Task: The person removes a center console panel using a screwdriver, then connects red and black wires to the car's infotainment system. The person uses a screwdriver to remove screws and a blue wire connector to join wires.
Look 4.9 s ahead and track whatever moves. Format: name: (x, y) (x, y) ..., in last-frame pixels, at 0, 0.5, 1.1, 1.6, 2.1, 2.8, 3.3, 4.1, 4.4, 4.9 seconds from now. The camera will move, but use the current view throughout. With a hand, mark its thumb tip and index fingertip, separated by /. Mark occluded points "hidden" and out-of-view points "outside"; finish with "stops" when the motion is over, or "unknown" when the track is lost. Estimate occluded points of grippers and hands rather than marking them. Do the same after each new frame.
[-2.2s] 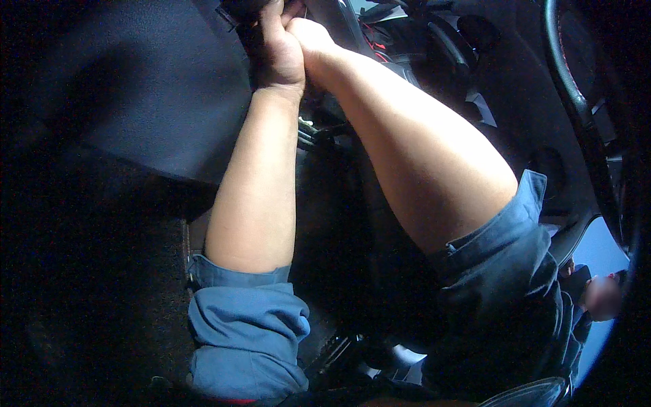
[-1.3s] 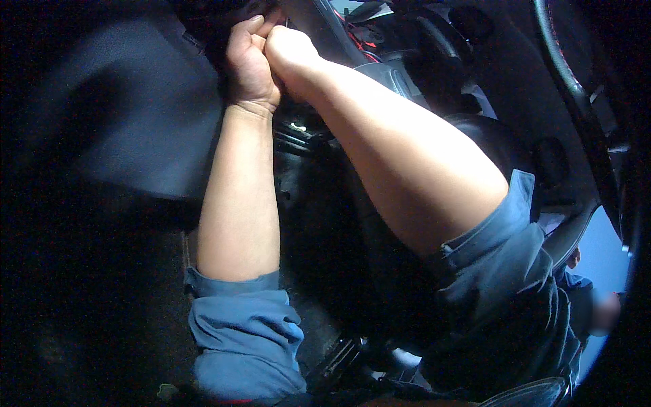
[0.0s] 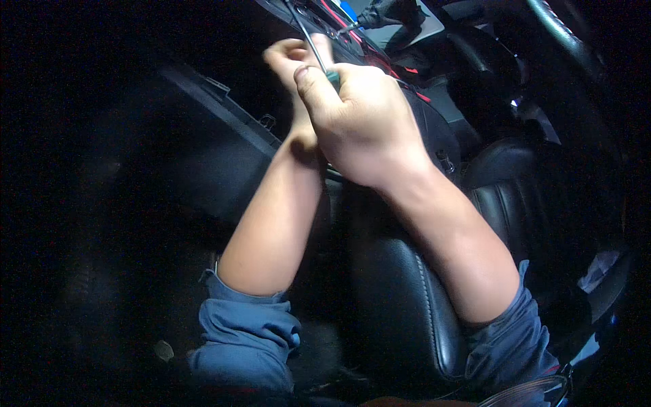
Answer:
green-handled screwdriver: (321, 61) (316, 49) (320, 49) (324, 26) (317, 29) (316, 33) (313, 33) (308, 41) stops
left hand: (321, 37)/(295, 43) outside/(257, 29) outside/(291, 24) (318, 3)/(316, 22) (314, 6)/(315, 24) (309, 7)/(311, 25) (303, 6)/(306, 23) (300, 5)/(304, 21) stops
right hand: (303, 72)/(323, 101) (307, 56)/(309, 83) (324, 45)/(318, 59) (333, 33)/(320, 47) (325, 38)/(313, 57) (324, 40)/(312, 60) (321, 42)/(310, 62) (316, 49)/(308, 71) (313, 50)/(306, 75) (312, 53)/(305, 76)

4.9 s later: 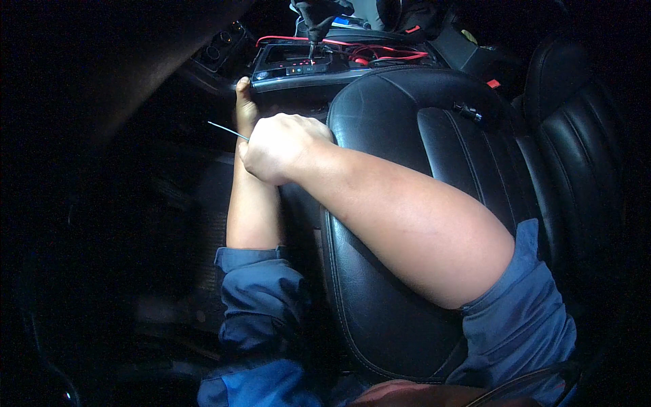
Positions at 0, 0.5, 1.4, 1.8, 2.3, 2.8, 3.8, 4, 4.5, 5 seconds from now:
green-handled screwdriver: (243, 136) (242, 140) (269, 112) (265, 111) (265, 108) (263, 106) (262, 106) (265, 127) stops
left hand: (242, 76)/(269, 76) (239, 79)/(265, 79) (237, 84)/(266, 79) stops
right hand: (251, 144)/(275, 154) (252, 150)/(274, 156) (269, 148)/(274, 141) (273, 139)/(278, 136) (263, 130)/(275, 127) (266, 132)/(274, 129) (271, 134)/(275, 130) (268, 133)/(272, 141) (271, 129)/(274, 137) (264, 132)/(270, 141)

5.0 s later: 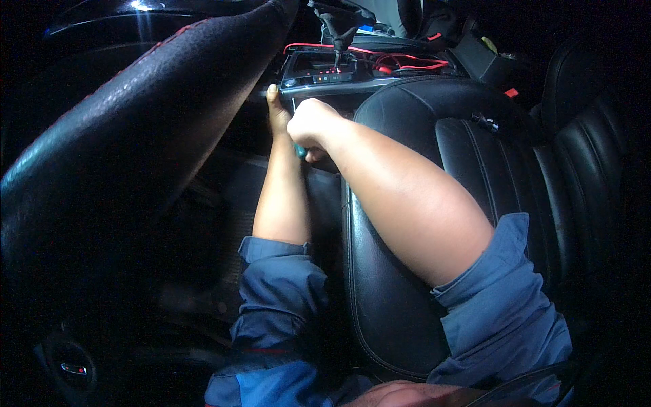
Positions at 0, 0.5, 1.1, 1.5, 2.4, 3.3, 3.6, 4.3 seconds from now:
green-handled screwdriver: (297, 127) (295, 131) (305, 159) (305, 160) (304, 160) (286, 96) (372, 219) (447, 202)
dark grey console side panel: (317, 191) (317, 191) (317, 191) (317, 191) (317, 191) hidden hidden (296, 195)
left hand: (266, 87)/(293, 85) (267, 88)/(292, 89) (266, 89)/(298, 84) (267, 88)/(295, 85) (267, 88)/(295, 86) (268, 89)/(296, 86) (269, 86)/(291, 86) (270, 199)/(270, 210)
right hand: (296, 131)/(301, 139) (294, 125)/(297, 140) (299, 138)/(305, 145) (298, 140)/(306, 149) (299, 139)/(305, 148) (292, 130)/(297, 124) (380, 237)/(381, 209) (447, 223)/(449, 208)

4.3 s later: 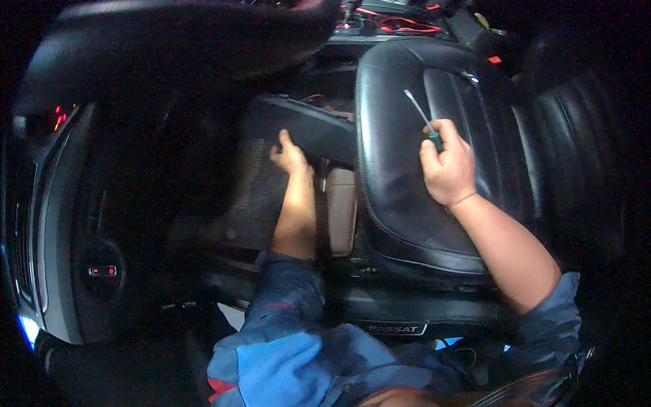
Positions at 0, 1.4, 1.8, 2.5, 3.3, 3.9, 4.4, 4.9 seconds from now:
dark grey console side panel: (303, 126) (309, 99) (302, 105) (303, 118) (307, 110) (312, 91) (311, 92) (314, 84)
brown floor mat: (259, 198) (259, 198) (259, 198) (259, 198) (259, 198) (297, 190) (258, 180) (258, 180)
left hand: (282, 127)/(278, 140) (302, 103)/(289, 107) (299, 131)/(271, 125) (281, 151)/(267, 137) (312, 129)/(303, 135) (327, 158)/(307, 126) (310, 84)/(302, 105) (313, 83)/(303, 100)

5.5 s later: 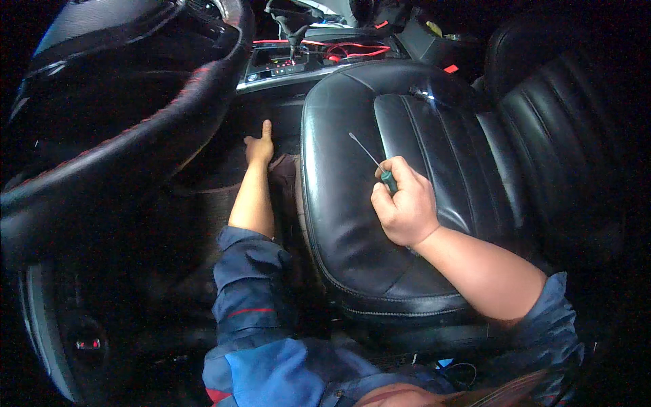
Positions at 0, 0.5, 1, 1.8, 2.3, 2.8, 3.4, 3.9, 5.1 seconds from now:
green-handled screwdriver: (379, 168) (365, 149) (396, 136) (379, 149) hidden hidden hidden hidden (253, 55)
dark grey console side panel: (270, 120) (245, 137) stops
left hand: (269, 122)/(246, 140) (348, 221)/(336, 206) (336, 220)/(333, 201) (354, 253)/(349, 223) (339, 384)/(330, 374) (270, 371)/(261, 361) (286, 373)/(277, 369) (522, 99)/(481, 86) (291, 103)/(290, 112)
right hand: (380, 185)/(382, 171) (372, 166)/(377, 156) (396, 146)/(405, 145) (337, 151)/(370, 149) (117, 71)/(186, 100) (135, 42)/(189, 89) (393, 78)/(405, 73) (321, 10)/(316, 17) (263, 48)/(256, 53)

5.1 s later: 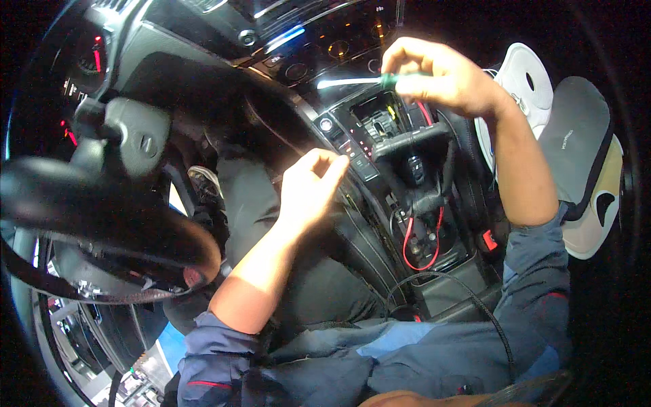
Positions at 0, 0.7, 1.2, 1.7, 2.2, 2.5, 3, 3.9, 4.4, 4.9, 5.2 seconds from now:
green-handled screwdriver: (378, 80) (309, 145) (314, 141) hidden hidden hidden hidden hidden hidden (299, 220) (299, 225)
black gear shift trim panel: (356, 151) (362, 146) (363, 145) (364, 145) (369, 151) (365, 150) (359, 147) (349, 147) (348, 145) (363, 142) (361, 139)
left hand: (342, 161)/(337, 159) (323, 149)/(333, 167) (330, 146)/(332, 155) (336, 136)/(324, 114) (350, 119)/(337, 102) (364, 112)/(340, 99) (357, 101)/(341, 93) (363, 108)/(335, 99) (358, 107)/(337, 94) (321, 231)/(318, 226) (329, 237)/(321, 235)
right hand: (397, 93)/(388, 80) (367, 83)/(361, 108) (359, 92)/(353, 106) (359, 126)/(361, 133) (380, 98)/(376, 87) (370, 98)/(371, 95) (362, 93)/(362, 88) (359, 92)/(357, 83) (360, 97)/(359, 91) (360, 103)/(357, 94) (354, 108)/(356, 96)

